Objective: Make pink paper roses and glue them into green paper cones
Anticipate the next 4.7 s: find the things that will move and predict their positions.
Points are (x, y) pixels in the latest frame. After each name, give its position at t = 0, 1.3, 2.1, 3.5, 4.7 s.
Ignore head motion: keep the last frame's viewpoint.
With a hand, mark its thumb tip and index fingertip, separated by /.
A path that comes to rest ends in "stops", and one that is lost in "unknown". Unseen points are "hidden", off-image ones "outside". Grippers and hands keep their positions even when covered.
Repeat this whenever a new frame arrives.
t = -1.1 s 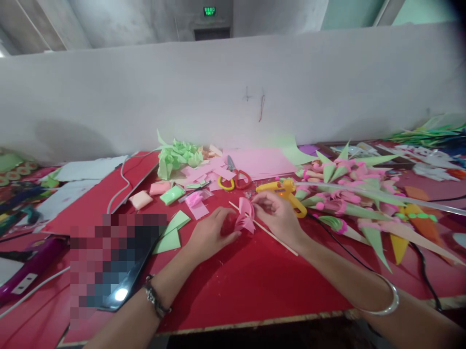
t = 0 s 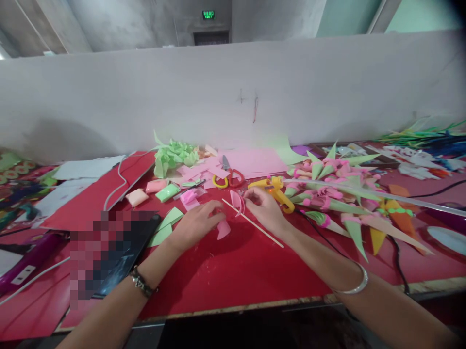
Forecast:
yellow hot glue gun: (274, 189) (274, 189) (270, 177) (253, 205) (252, 203)
curled pink paper petal: (223, 229) (216, 220) (212, 211) (219, 217) (219, 218)
curled pink paper petal: (237, 201) (236, 217) stops
left hand: (218, 218)/(223, 217) (207, 220)/(212, 220) (204, 218)/(211, 219) (212, 224)/(219, 225) (212, 225)/(220, 226)
right hand: (246, 201)/(245, 201) (249, 209)/(248, 212) (274, 188)/(278, 188) (261, 218)/(270, 216) (261, 214)/(270, 214)

